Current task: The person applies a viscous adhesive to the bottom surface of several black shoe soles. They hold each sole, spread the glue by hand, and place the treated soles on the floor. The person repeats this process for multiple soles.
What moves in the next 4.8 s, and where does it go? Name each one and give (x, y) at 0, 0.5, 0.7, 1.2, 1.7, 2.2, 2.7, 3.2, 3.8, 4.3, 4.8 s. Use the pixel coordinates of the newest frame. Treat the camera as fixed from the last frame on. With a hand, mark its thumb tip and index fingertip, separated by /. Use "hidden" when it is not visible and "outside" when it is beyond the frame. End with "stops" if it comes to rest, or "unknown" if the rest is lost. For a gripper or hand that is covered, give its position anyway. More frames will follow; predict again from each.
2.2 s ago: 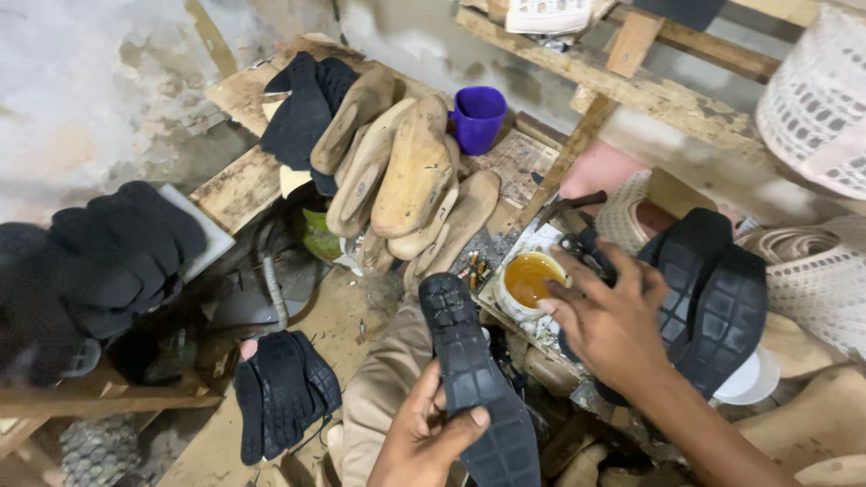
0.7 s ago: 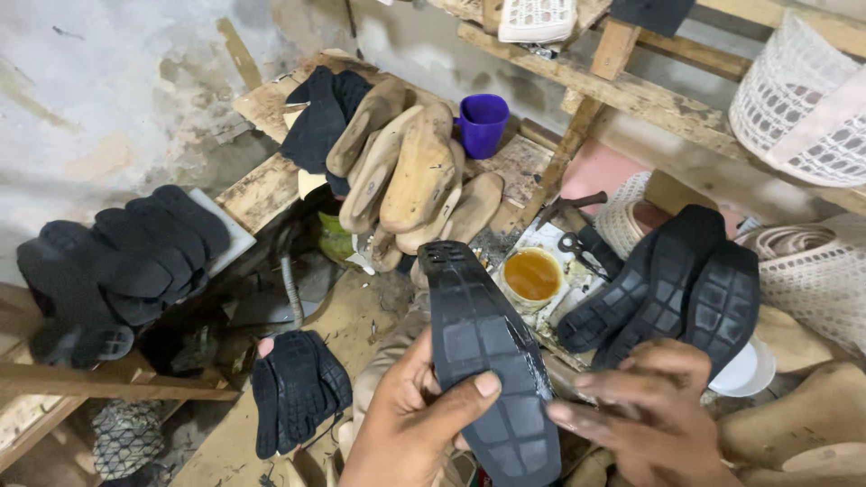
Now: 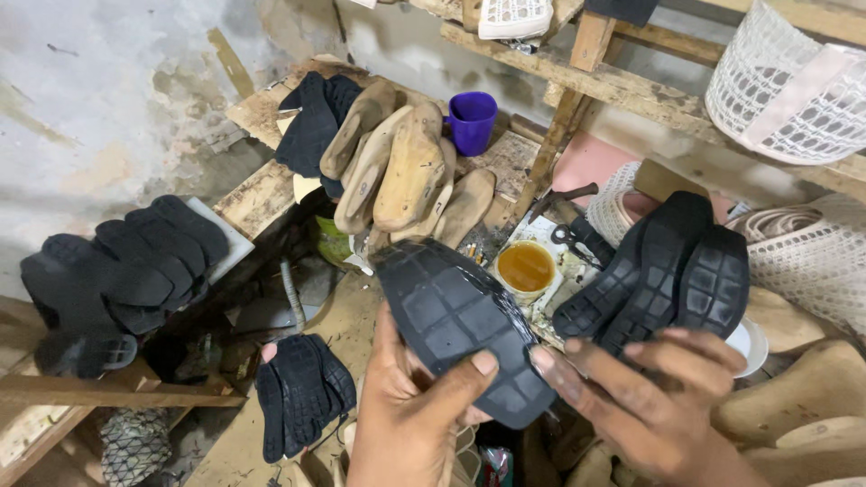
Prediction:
black rubber shoe sole: (460, 331) (417, 306) (414, 277) (462, 328) (497, 366) (495, 325) (479, 331) (472, 338) (475, 362) (513, 377) (474, 339)
left hand: (486, 360)/(442, 280) (465, 331)/(376, 274) (437, 302)/(375, 236) (467, 287)/(452, 247) (505, 325)/(503, 279) (499, 306)/(492, 277) (479, 347)/(465, 281) (465, 342)/(457, 289) (477, 374)/(455, 316) (506, 397)/(493, 304) (403, 298)/(489, 281)
right hand: (561, 388)/(542, 363) (530, 387)/(510, 368) (525, 364)/(507, 336) (547, 296)/(552, 276) (559, 318)/(556, 313) (536, 357)/(552, 277) (560, 352)/(516, 352) (557, 370)/(510, 373) (546, 297)/(549, 284) (569, 332)/(504, 292) (549, 344)/(504, 289)

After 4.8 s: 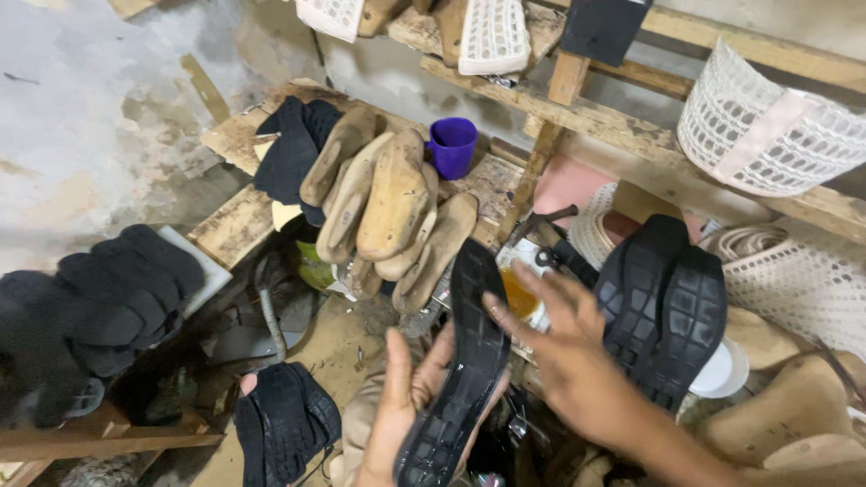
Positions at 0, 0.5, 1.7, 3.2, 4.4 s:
black rubber shoe sole: (463, 368) (464, 376) outside outside hidden
left hand: (389, 331)/(476, 310) (392, 341)/(469, 317) outside outside (412, 386)/(411, 361)
right hand: (538, 372)/(492, 320) (501, 474)/(443, 475) outside outside (673, 369)/(794, 338)

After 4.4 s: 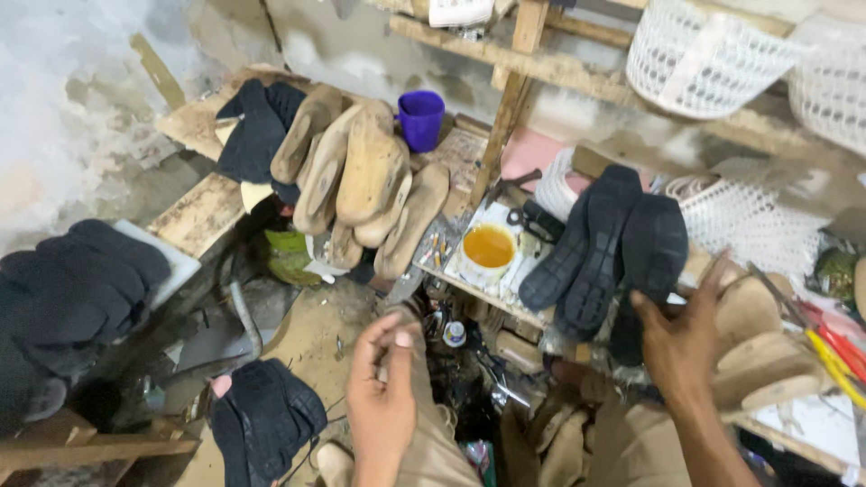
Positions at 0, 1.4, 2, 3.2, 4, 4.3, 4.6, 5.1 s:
black rubber shoe sole: (648, 271) (454, 278) (438, 274) (389, 282) (459, 329) (447, 326) (426, 339) (442, 337)
left hand: (403, 339)/(400, 318) (451, 308)/(451, 276) (448, 309)/(438, 265) (453, 328)/(364, 290) (470, 342)/(453, 301) (438, 306)/(426, 280) (439, 371)/(413, 317) (443, 389)/(422, 324)
right hand: (638, 304)/(733, 262) (536, 312)/(509, 277) (506, 350)/(510, 329) (523, 400)/(507, 383) (540, 293)/(518, 251) (488, 377)/(510, 278) (505, 291)/(501, 242) (526, 263)/(505, 275)

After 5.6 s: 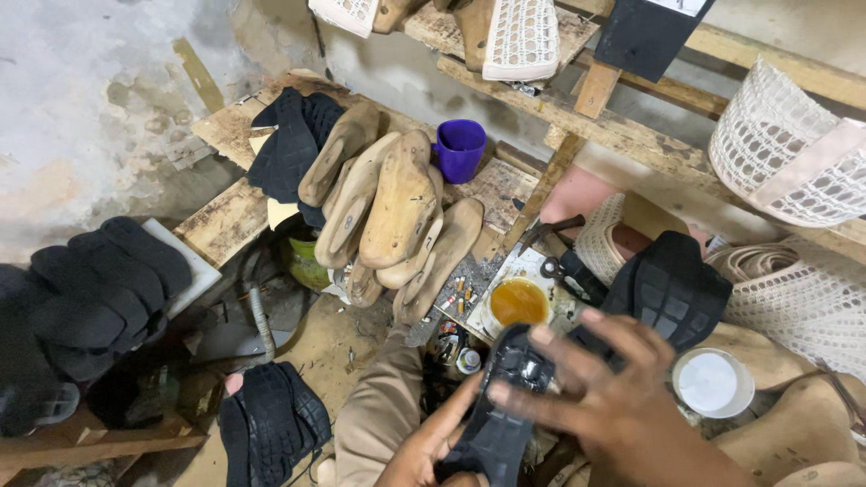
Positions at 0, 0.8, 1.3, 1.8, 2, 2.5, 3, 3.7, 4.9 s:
black rubber shoe sole: (498, 419) (465, 405) (467, 395) (488, 396) (492, 412) (454, 403) (422, 377) (375, 343) (508, 446)
left hand: (482, 477)/(485, 378) (465, 425)/(463, 367) (468, 447)/(458, 369) (484, 458)/(485, 374) (486, 442)/(484, 371) (459, 423)/(440, 345) (474, 426)/(428, 343) (449, 377)/(372, 311) (511, 417)/(511, 364)
right hand: (570, 372)/(512, 370) (536, 341)/(524, 295) (554, 368)/(526, 346) (535, 407)/(512, 399) (559, 405)/(523, 402) (536, 426)/(523, 429) (542, 430)/(514, 414) (508, 459)/(488, 440) (570, 354)/(549, 362)

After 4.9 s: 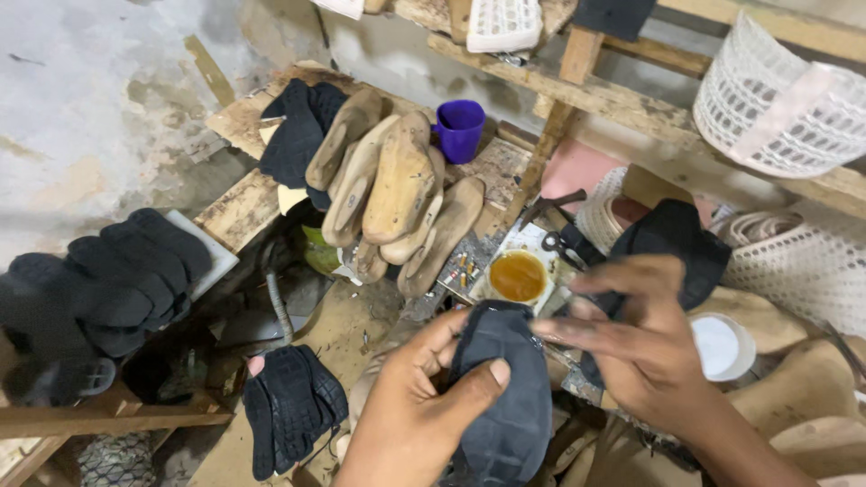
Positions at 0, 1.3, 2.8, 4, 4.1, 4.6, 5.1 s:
black rubber shoe sole: (501, 399) (462, 354) (482, 373) (479, 365) (479, 364) (391, 357) (230, 418)
left hand: (502, 371)/(505, 325) (467, 368)/(443, 298) (485, 390)/(463, 308) (406, 336)/(483, 309) (402, 331)/(477, 307) (305, 340)/(366, 291) (126, 440)/(196, 377)
right hand: (562, 315)/(538, 319) (552, 390)/(496, 398) (533, 337)/(501, 302) (535, 358)/(470, 330) (538, 364)/(462, 346) (486, 434)/(399, 430) outside

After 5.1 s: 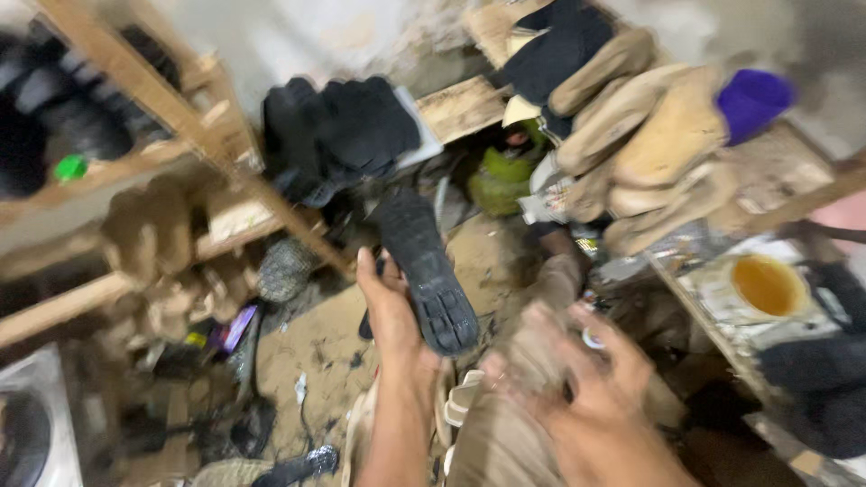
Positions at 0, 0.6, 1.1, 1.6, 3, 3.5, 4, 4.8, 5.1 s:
black rubber shoe sole: (425, 273) outside outside outside hidden hidden hidden hidden hidden
black rubber shoe sole: (832, 406) hidden hidden hidden outside (633, 363) (524, 323) (617, 345) (634, 358)
left hand: (359, 247)/(417, 226) outside outside outside (587, 346)/(593, 335) (724, 335)/(747, 349) (604, 323)/(597, 289) (695, 324)/(708, 300) (716, 337)/(730, 316)
right hand: (505, 395)/(485, 361) (370, 456)/(349, 408) outside outside (863, 439)/outside outside (749, 359)/(800, 306) (760, 391)/(750, 338) (786, 403)/(782, 347)

